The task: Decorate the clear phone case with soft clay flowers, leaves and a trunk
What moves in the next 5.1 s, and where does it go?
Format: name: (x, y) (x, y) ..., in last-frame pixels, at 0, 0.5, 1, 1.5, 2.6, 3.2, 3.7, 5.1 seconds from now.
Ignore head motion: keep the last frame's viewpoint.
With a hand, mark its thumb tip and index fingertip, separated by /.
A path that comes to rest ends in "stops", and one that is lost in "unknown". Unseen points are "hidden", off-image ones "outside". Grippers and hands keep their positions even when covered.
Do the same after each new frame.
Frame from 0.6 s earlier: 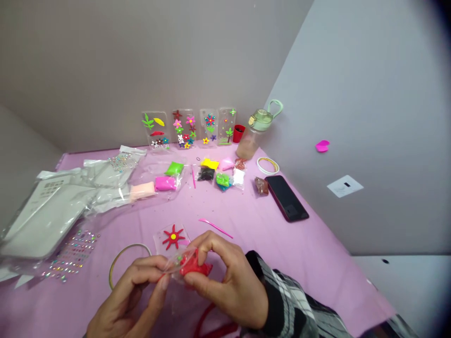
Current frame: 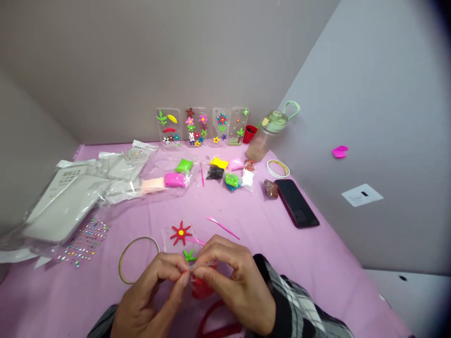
bag of red clay: (202, 284) (243, 213) (227, 224) stops
left hand: (184, 276)/(183, 288) (165, 258)/(168, 276) (173, 261)/(171, 259) (178, 257)/(178, 246) (172, 254)/(179, 255) (177, 262)/(177, 262) (164, 256)/(168, 280) (185, 263)/(192, 254)
right hand: (194, 268)/(194, 282) (245, 211)/(236, 205) (207, 246)/(196, 246) (202, 254)/(192, 254) stops

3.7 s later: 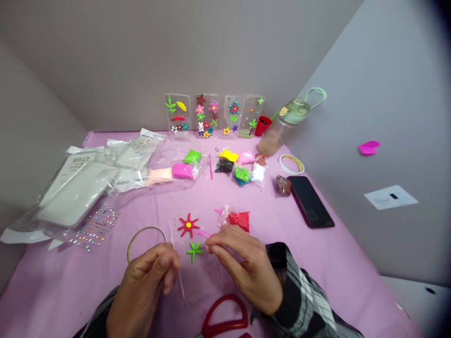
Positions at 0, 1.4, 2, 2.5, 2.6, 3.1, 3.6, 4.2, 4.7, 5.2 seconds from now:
left hand: (173, 249)/(176, 273) (193, 255)/(200, 248) (193, 251)/(200, 248) (193, 252)/(197, 248) (193, 252)/(196, 250) (190, 253)/(197, 252) (190, 253)/(197, 251) (189, 253)/(196, 251) (188, 255)/(189, 250) (189, 254)/(191, 252)
right hand: (213, 247)/(205, 249) (215, 250)/(205, 248) (213, 252)/(201, 249) (213, 253)/(201, 250) (213, 252)/(202, 251) (213, 251)/(204, 251) (213, 251)/(203, 252) (209, 256)/(203, 258) (206, 258)/(203, 259) (203, 253)/(204, 258)

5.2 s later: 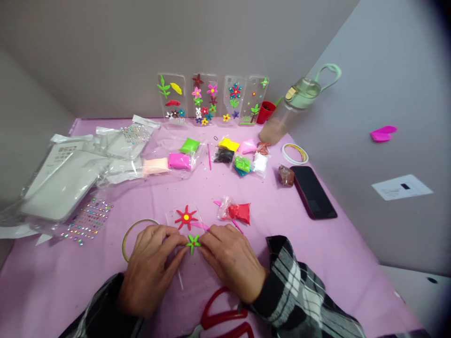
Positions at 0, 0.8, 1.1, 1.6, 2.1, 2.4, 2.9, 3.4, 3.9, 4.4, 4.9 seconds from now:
green clay flower: (193, 243) (194, 243) (194, 248) (192, 249) (192, 252) stops
small red clay ball: (193, 243) (194, 243) (194, 248) hidden hidden hidden (194, 253) stops
left hand: (187, 247)/(189, 245) (186, 246)/(183, 239) (181, 241)/(186, 230) (194, 248)/(190, 234) (191, 247)/(191, 237) (193, 249)/(192, 239) (189, 248)/(191, 246) stops
right hand: (202, 246)/(203, 250) (195, 254)/(201, 242) (195, 256)/(200, 247) (195, 256)/(195, 252) (195, 255)/(194, 255) (195, 255)/(196, 257) (196, 253)/(196, 253) (197, 250)/(200, 247) (197, 251)/(200, 250) (194, 262)/(196, 241) (199, 248)/(199, 249)

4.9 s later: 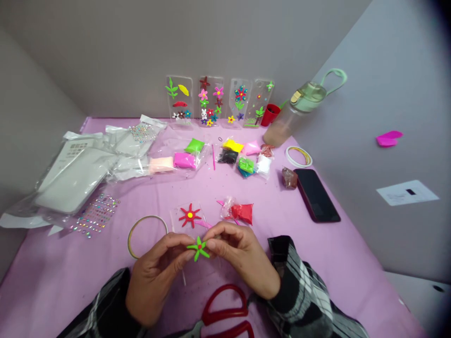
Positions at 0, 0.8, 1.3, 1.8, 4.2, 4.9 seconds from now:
pink flat-tipped sculpting tool: (232, 216) (232, 216) (232, 216) (232, 216) (231, 211) (220, 245)
right hand: (204, 244)/(203, 246) (205, 241)/(203, 240) (203, 243)/(204, 242) (203, 245)/(203, 241) (236, 217)/(235, 220) (218, 246)/(217, 248)

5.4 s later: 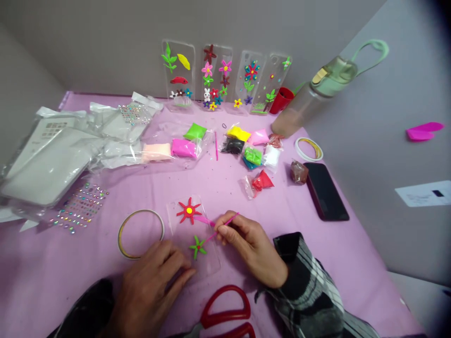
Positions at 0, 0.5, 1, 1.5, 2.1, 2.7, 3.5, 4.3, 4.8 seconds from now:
pink flat-tipped sculpting tool: (221, 226) (221, 227) (220, 228) (218, 229) (221, 225) (219, 229) (217, 230) (233, 235) (223, 249)
left hand: (190, 265)/(189, 273) (190, 265)/(190, 272) (190, 265)/(190, 272) (191, 266)/(191, 271) (191, 266)/(188, 270) (189, 254)/(198, 243) (190, 252)/(202, 246) (190, 252)/(196, 243) (188, 252)/(196, 245)
right hand: (220, 225)/(217, 236) (221, 223)/(217, 233) (219, 226)/(216, 237) (219, 226)/(215, 236) (223, 220)/(219, 230) (218, 230)/(212, 239) (217, 230)/(208, 237) (232, 234)/(228, 241) (223, 250)/(218, 258)

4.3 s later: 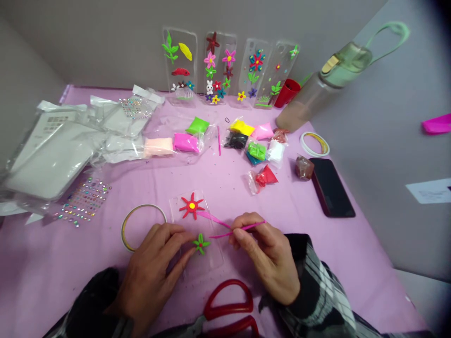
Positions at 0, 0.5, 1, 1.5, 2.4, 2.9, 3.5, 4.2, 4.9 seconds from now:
pink flat-tipped sculpting tool: (237, 230) (226, 244) (224, 244) (226, 240) (229, 237) (228, 239) (243, 232) (236, 249) (226, 260)
left hand: (192, 247)/(199, 238) (191, 247)/(199, 240) (191, 246)/(199, 239) (191, 246)/(199, 240) (191, 249)/(205, 237) (191, 250)/(208, 239) (192, 240)/(205, 235) (188, 236)/(194, 236) (189, 245)/(194, 243)
right hand: (235, 229)/(231, 236) (227, 245)/(221, 253) (223, 247)/(217, 250) (225, 243)/(219, 249) (230, 238)/(222, 244) (230, 241)/(222, 246) (243, 233)/(236, 236) (235, 251)/(229, 257) (225, 264)/(214, 267)

